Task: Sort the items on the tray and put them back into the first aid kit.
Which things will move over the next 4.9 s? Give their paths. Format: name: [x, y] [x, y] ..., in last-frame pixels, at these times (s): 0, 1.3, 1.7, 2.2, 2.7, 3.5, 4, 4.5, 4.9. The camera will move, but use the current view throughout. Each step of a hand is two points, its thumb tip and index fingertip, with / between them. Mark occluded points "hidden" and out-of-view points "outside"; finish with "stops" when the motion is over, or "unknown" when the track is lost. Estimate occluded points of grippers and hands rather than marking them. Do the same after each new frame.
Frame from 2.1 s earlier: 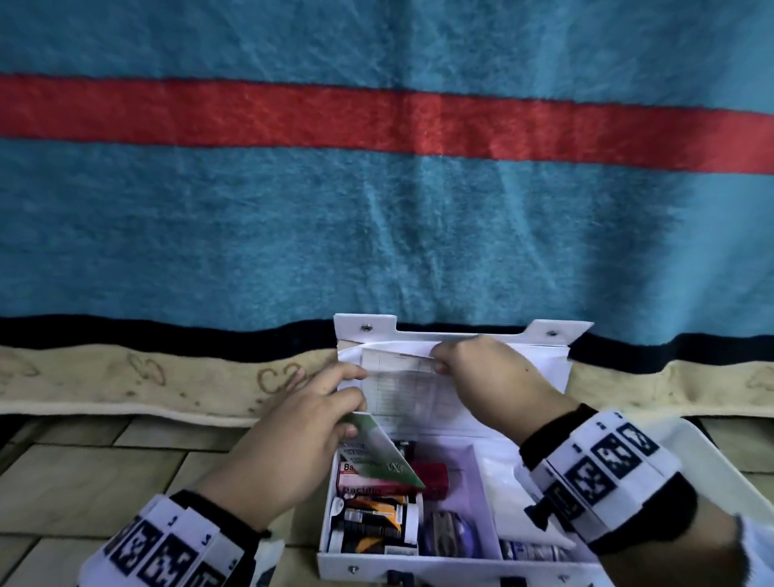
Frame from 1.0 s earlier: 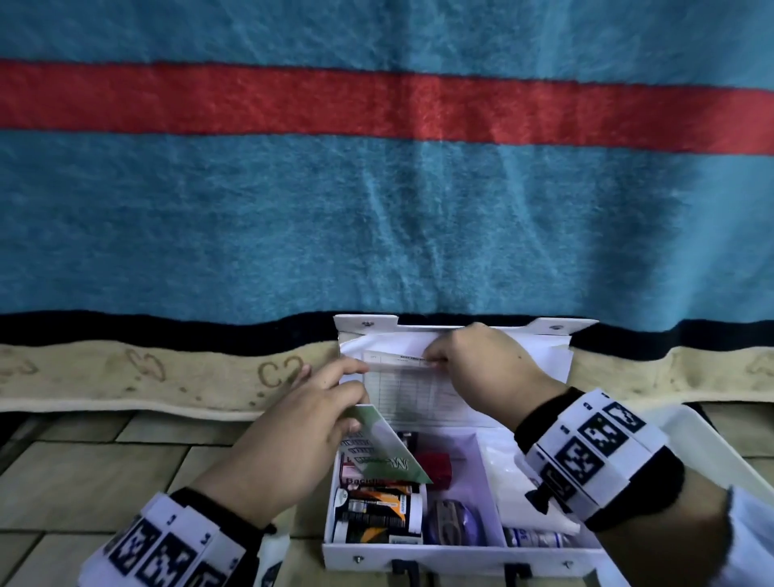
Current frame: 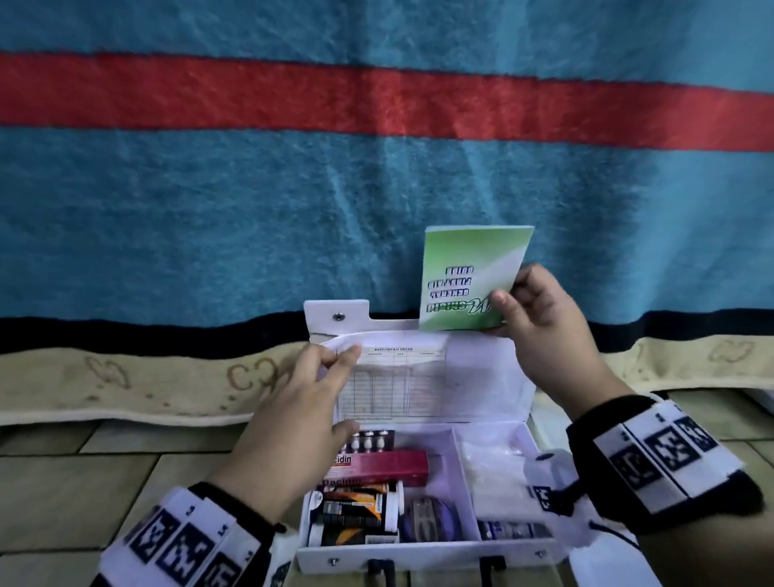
green first aid guide booklet: [472, 277] [463, 395] stops
orange adhesive bandage pair: hidden hidden hidden hidden hidden [482, 397] [434, 339] [428, 372] [429, 385]
left hand: [366, 413]/[363, 327] [373, 405]/[385, 344] [476, 561]/[474, 538] [424, 543]/[454, 577] [420, 537]/[448, 572] [381, 560]/[376, 564] [385, 547]/[378, 544] [385, 543]/[376, 540] [388, 545]/[381, 535]
right hand: [489, 294]/[487, 287] [520, 338]/[525, 340] outside/[766, 577] outside outside [490, 394]/[496, 393] [440, 334]/[443, 338] [434, 369]/[427, 365] [430, 385]/[430, 390]

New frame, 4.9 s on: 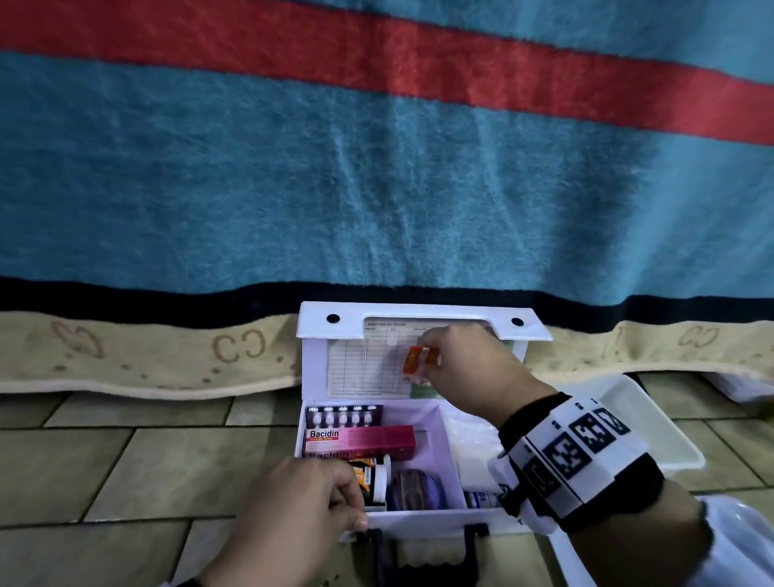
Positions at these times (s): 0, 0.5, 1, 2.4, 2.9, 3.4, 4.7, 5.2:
orange adhesive bandage pair: hidden hidden hidden [725, 526] [534, 391] [453, 316] [459, 365] [452, 372]
left hand: [378, 514]/[372, 505] [375, 515]/[368, 505] [438, 515]/[439, 507] [460, 536]/[464, 526] [425, 504]/[421, 506] [390, 493]/[365, 501] [390, 494]/[367, 491] [390, 494]/[365, 499]
right hand: [422, 361]/[423, 365] [426, 353]/[415, 354] [634, 415]/[618, 385] [751, 527]/[723, 510] [525, 394]/[494, 377] [465, 305]/[446, 305] [457, 340]/[434, 341] [450, 344]/[444, 349]

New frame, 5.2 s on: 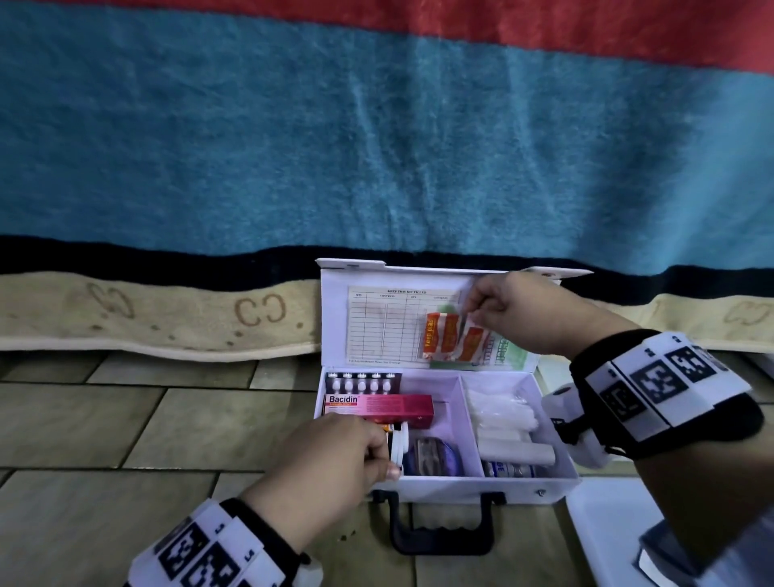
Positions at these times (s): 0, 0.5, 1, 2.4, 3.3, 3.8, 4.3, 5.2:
orange adhesive bandage pair: hidden hidden hidden [736, 513] [498, 304] [502, 331] [500, 343] [491, 349]
left hand: [407, 458]/[382, 461] [403, 456]/[377, 455] [411, 454]/[440, 468] [448, 464]/[461, 475] [440, 459]/[458, 468] [442, 460]/[461, 475] [440, 461]/[460, 473] [441, 464]/[451, 462]
right hand: [471, 313]/[465, 318] [475, 314]/[462, 316] [634, 388]/[615, 372] [745, 530]/[738, 522] [498, 297]/[493, 306] [497, 302]/[489, 307] [487, 322]/[493, 322] [487, 314]/[482, 327]

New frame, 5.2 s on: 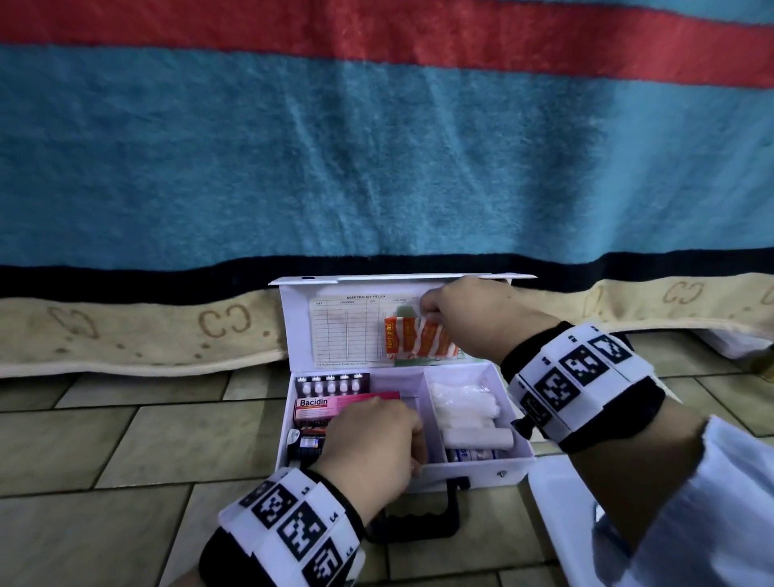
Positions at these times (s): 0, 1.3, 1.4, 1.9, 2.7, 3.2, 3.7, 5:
orange adhesive bandage pair: hidden [690, 560] [684, 557] [670, 548] [557, 423] [463, 363] [488, 293] [472, 319]
left hand: [407, 454]/[416, 452] [415, 467]/[423, 470] [415, 467]/[423, 470] [417, 465]/[423, 468] [412, 447]/[425, 461] [406, 451]/[418, 454] [408, 451]/[420, 449] [413, 451]/[422, 449]
right hand: [442, 309]/[437, 322] [701, 582]/[681, 534] [692, 563]/[681, 539] [684, 566]/[671, 527] [563, 388]/[592, 396] [464, 344]/[495, 336] [474, 285]/[486, 271] [472, 298]/[447, 298]

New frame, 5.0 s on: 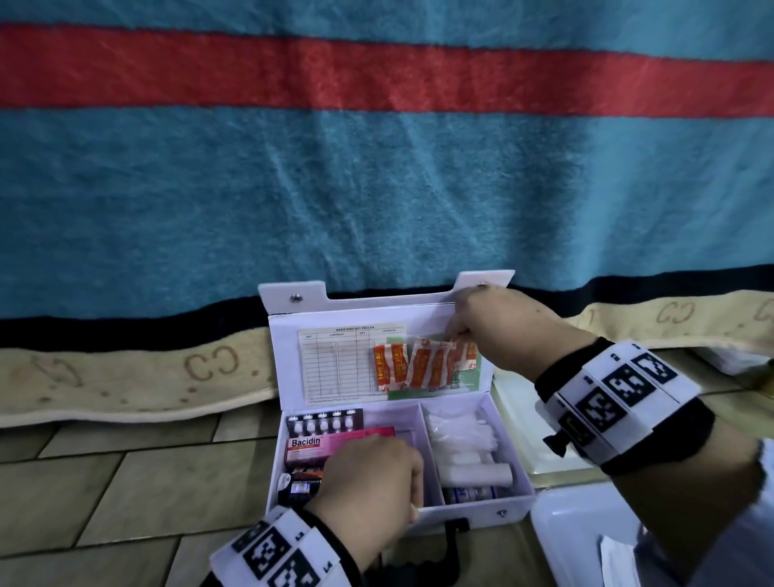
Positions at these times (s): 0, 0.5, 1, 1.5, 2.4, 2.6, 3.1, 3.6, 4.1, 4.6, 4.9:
orange adhesive bandage pair: hidden hidden hidden outside [466, 370] [439, 302] [421, 312] [409, 314] [400, 347] [403, 357] [402, 359]
left hand: [409, 493]/[418, 491] [408, 497]/[416, 493] [404, 489]/[418, 503] [414, 502]/[419, 516] [408, 489]/[422, 503] [405, 490]/[419, 496] [397, 489]/[414, 491] [396, 488]/[418, 493] [406, 492]/[415, 488] stops
right hand: [463, 329]/[438, 330] [472, 327]/[446, 329] [653, 468]/[632, 443] outside [466, 381]/[452, 379] [443, 310]/[428, 303] [424, 308]/[411, 314] [427, 309]/[404, 298] [400, 331]/[406, 346] [426, 338]/[396, 339] [409, 339]/[390, 337]

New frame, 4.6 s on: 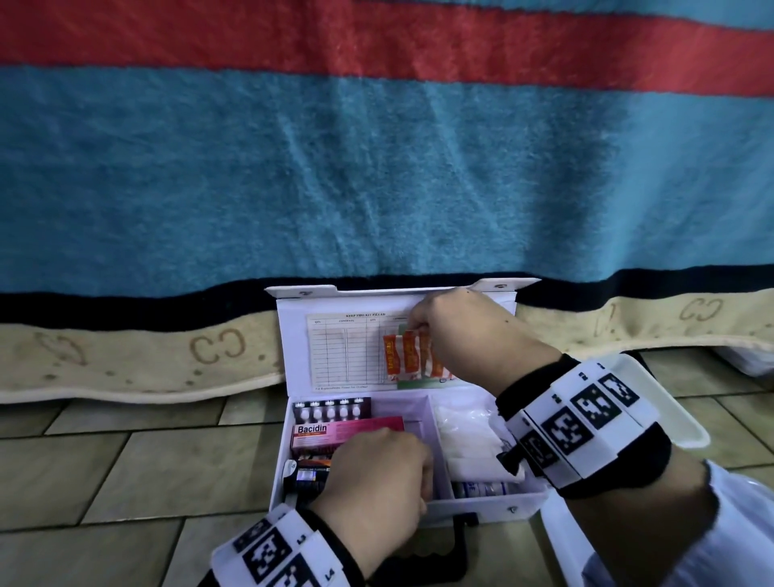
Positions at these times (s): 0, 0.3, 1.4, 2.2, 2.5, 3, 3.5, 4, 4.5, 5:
orange adhesive bandage pair: hidden hidden outside outside outside outside [568, 467] [428, 302] [428, 304] [424, 324]
left hand: [413, 488]/[422, 483] [414, 486]/[421, 481] [416, 483]/[428, 492] [421, 489]/[428, 501] [421, 491]/[426, 502] [422, 491]/[429, 504] [413, 480]/[432, 496] [403, 480]/[420, 477] [398, 483]/[419, 484] [404, 482]/[424, 485]
right hand: [440, 328]/[408, 327] [422, 327]/[401, 325] [651, 418]/[630, 414] outside outside outside [551, 430]/[558, 456] [441, 303]/[429, 304] [441, 290]/[426, 292] [451, 323]/[403, 321]

